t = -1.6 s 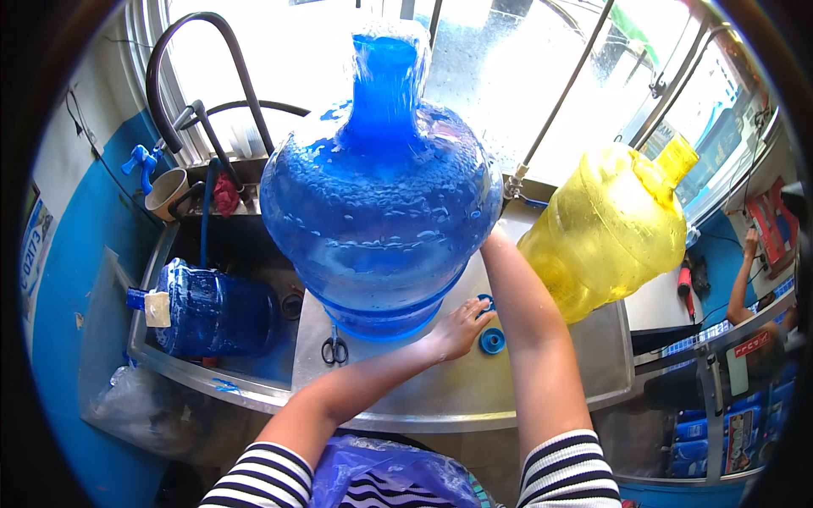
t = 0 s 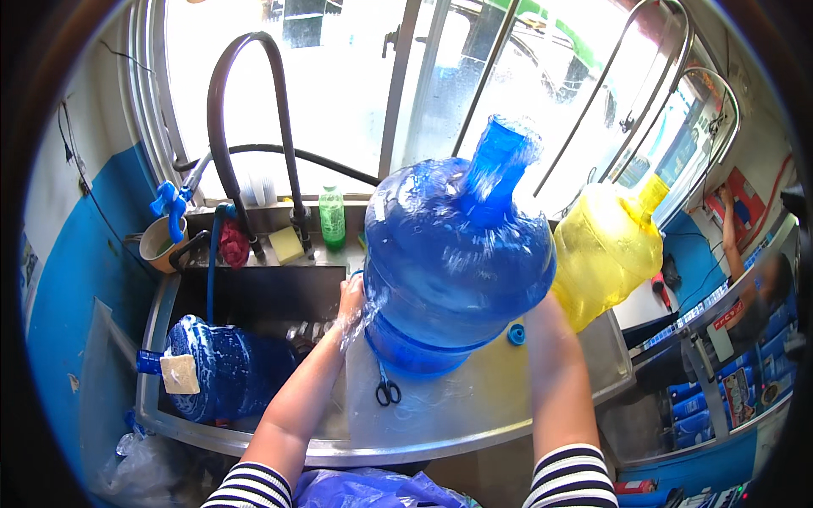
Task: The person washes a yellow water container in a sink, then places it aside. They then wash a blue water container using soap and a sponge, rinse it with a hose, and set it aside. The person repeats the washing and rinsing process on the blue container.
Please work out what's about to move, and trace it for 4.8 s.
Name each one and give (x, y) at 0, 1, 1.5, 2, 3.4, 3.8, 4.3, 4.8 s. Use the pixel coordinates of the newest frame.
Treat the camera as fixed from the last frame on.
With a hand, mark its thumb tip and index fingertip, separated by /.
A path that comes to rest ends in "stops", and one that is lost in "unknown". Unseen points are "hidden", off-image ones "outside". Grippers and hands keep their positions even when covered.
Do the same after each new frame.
clear blue water jug: (451, 260) (611, 360) (656, 351) (666, 353) stops
yellow water jug: (603, 254) (603, 254) (603, 254) (590, 257) (410, 265) stops
blue jug cap: (357, 276) (425, 300) (461, 312) (413, 305) (532, 340) (639, 309) (720, 276) (718, 275)
left hand: (368, 285)/(370, 279) (487, 349)/(483, 342) (465, 310)/(459, 300) (405, 286)/(419, 284) (522, 358)/(528, 339) (682, 341)/(714, 308) (723, 263)/(713, 271) (717, 270)/(708, 270)
right hand: (500, 216)/(509, 212) (647, 265)/(635, 261) (719, 287)/(709, 280) (631, 183)/(651, 183) (562, 250)/(570, 228) (684, 319)/(689, 304) (727, 266)/(719, 263) (727, 267)/(712, 268)

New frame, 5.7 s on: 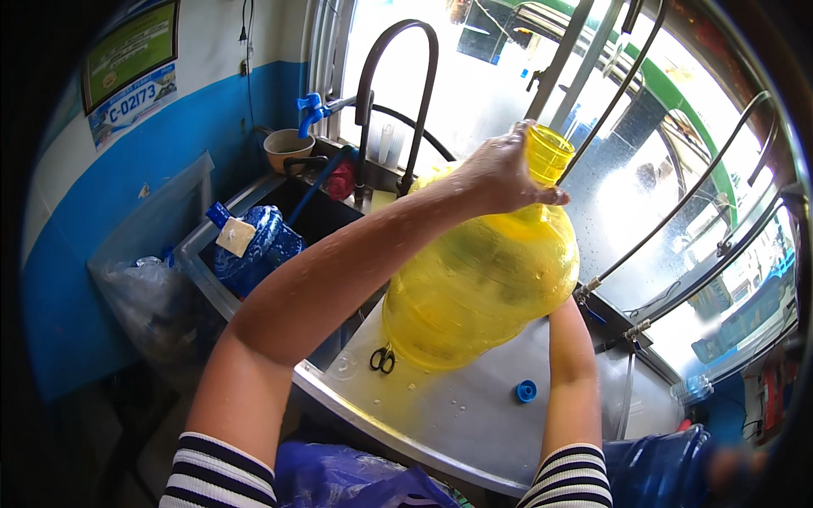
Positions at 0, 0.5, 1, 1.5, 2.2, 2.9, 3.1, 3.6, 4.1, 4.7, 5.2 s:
yellow water jug: (480, 267) (501, 271) (503, 277) (485, 282) stops
dark blue water jug: (258, 249) (258, 249) (258, 249) (258, 249) (293, 273) (340, 276) (324, 265) (324, 264) (316, 265) (312, 258) (287, 270)
beige sponge: (235, 236) (235, 236) (235, 236) (235, 236) (235, 236) (299, 223) (319, 219) (305, 211) (339, 221) (277, 263) (342, 271)
blue tap handle: (309, 103) (309, 103) (309, 103) (309, 103) (351, 100) (329, 100) stops
blue plastic seal strip: (268, 332) (268, 332) (268, 332) (268, 332) (268, 332) (268, 332) (268, 332) (268, 332) (268, 332) (318, 334) (350, 333)
left hand: (565, 201)/(527, 134) (588, 190)/(561, 161) (595, 192)/(565, 147) (447, 169)/(449, 107) (240, 210)/(243, 201) (349, 207)/(346, 185) (340, 192)/(335, 177) (336, 191)/(331, 175) (296, 218)/(308, 203) (302, 184)/(292, 177) (250, 206)/(252, 200)
right hand: (519, 234)/(520, 218) (530, 240)/(531, 224) (541, 320)/(550, 303) (434, 399)/(433, 381) (382, 99)/(391, 107) (365, 235)/(375, 230) (330, 233)/(336, 227) (311, 224)/(322, 217) (357, 237)/(357, 236) (274, 270)/(276, 263) (340, 271)/(344, 274)

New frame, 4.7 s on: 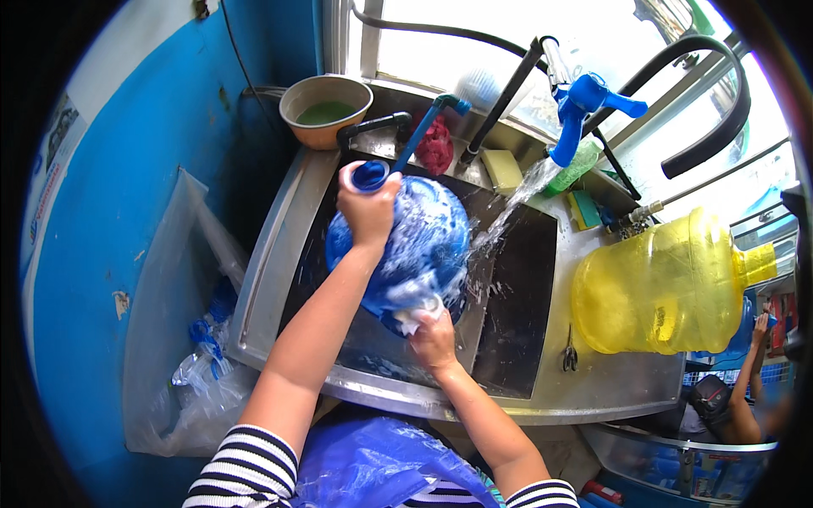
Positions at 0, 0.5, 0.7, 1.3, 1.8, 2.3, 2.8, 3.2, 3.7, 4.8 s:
dark blue water jug: (399, 251) (387, 275) (411, 284) (388, 273) (401, 287) (389, 271) (456, 262) (442, 249) (440, 257) (461, 303)
beige sponge: (418, 312) (450, 259) (442, 249) (410, 212) (361, 229) (468, 218) (564, 214) (569, 239) stops
blue plastic seal strip: (484, 359) (492, 331) (487, 299) (480, 274) (457, 245) (478, 358) (579, 300) (514, 307) (306, 290) hidden
left hand: (396, 177)/(369, 167) (341, 253)/(329, 236) (391, 295)/(386, 256) (355, 261)/(345, 235) (396, 319)/(396, 287) (345, 260)/(338, 239) (505, 227)/(469, 182) (522, 312)/(517, 291) (286, 264)/(286, 267) (486, 275)/(500, 236)
right hand: (412, 319)/(410, 308) (443, 256)/(440, 254) (440, 240)/(438, 237) (416, 216)/(402, 217) (374, 223)/(365, 235) (454, 318)/(440, 326) (553, 221)/(566, 204) (472, 203)/(496, 182) (467, 201)/(510, 186) (522, 296)/(530, 259)

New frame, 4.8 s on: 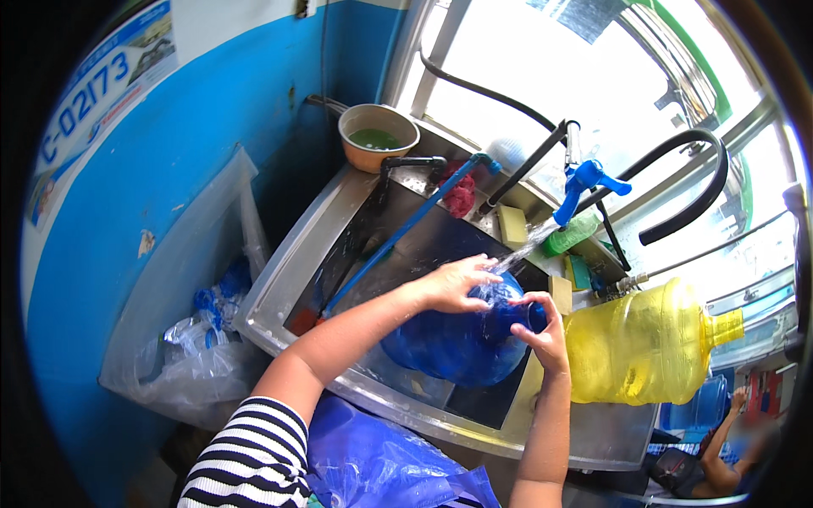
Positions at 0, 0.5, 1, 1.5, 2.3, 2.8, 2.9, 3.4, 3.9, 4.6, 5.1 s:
dark blue water jug: (457, 328) (449, 290) (458, 273) (461, 285) (458, 316) (451, 326) (455, 326) (450, 300) (450, 296) (450, 304) (444, 307)
blue pipe brush with orange bristles: (400, 232) (432, 212) (465, 388) (560, 368) (559, 372) (602, 399) (597, 364) (551, 264) (537, 247) (535, 248) (513, 245)
left hand: (481, 310)/(500, 279) (396, 252)/(391, 243) (442, 387)/(461, 376) (489, 257)/(479, 211) (497, 339)/(520, 325) (517, 364)/(529, 344) (521, 358)/(532, 335) (515, 305)/(513, 267) (501, 299)/(512, 275) (499, 321)/(514, 305) (497, 322)/(509, 304)
right hand: (511, 329)/(523, 300) (474, 302)/(507, 286) (378, 327)/(393, 297) (561, 310)/(567, 313) (558, 395)/(564, 398) (544, 377)/(550, 370) (530, 351)/(533, 340) (516, 240)/(531, 216) (545, 217)/(534, 252) (555, 226)/(544, 251) (536, 227)/(532, 266)

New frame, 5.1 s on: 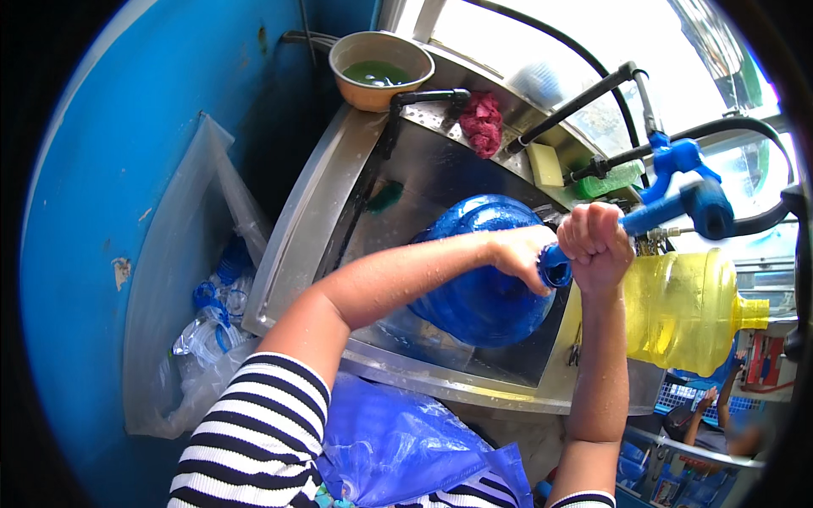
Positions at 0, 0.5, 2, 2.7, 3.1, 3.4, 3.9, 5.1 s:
blue pipe brush with orange bristles: (597, 236) (600, 258) (592, 236) (603, 260) (604, 249) (604, 245) (595, 265) (597, 242)
left hand: (546, 292)/(556, 269) (562, 308)/(578, 273) (556, 297)/(566, 275) (568, 309)/(575, 252) (563, 290)/(574, 257) (557, 294)/(567, 265) stops
right hand: (618, 211)/(601, 248) (626, 231)/(607, 263) (619, 204)/(605, 231) (635, 222)/(616, 257) (619, 214)/(609, 246) (630, 213)/(612, 240) (609, 229)/(598, 256) (616, 209)/(600, 231)

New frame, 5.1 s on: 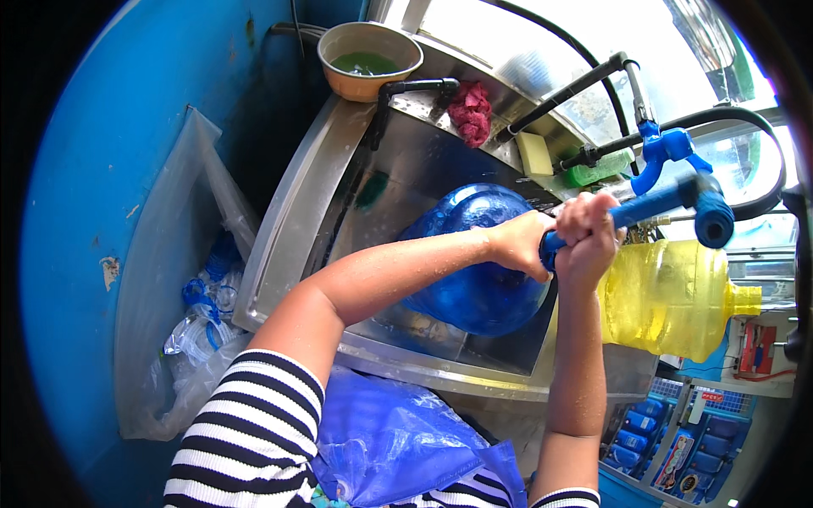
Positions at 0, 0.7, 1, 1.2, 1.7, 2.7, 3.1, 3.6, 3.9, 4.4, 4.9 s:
dark blue water jug: (476, 259) (473, 260) (465, 254) (463, 251) (469, 265) (456, 251) (464, 257) (460, 252) (463, 248) (470, 260) (465, 250)
blue pipe brush with orange bristles: (588, 226) (582, 225) (601, 260) (639, 265) (609, 251) (594, 239) (602, 251) (612, 252) (630, 258) (612, 235) (622, 253)
left hand: (544, 279)/(557, 251) (546, 281)/(562, 250) (571, 283)/(569, 226) (576, 268)/(581, 245) (556, 284)/(581, 254) (561, 280)/(551, 225) (564, 275)/(571, 250) (572, 272)/(578, 226) (570, 258)/(571, 238) (555, 276)/(580, 245) (570, 259)/(578, 235)
right hand: (607, 193)/(591, 215) (601, 196)/(590, 225) (663, 228)/(646, 242) (779, 265)/(760, 286) (659, 246)/(622, 266) (653, 215)/(621, 236) (648, 237)/(611, 258) (681, 227)/(656, 241) (703, 250)/(684, 255) (686, 237)/(640, 242) (688, 250)/(648, 259)

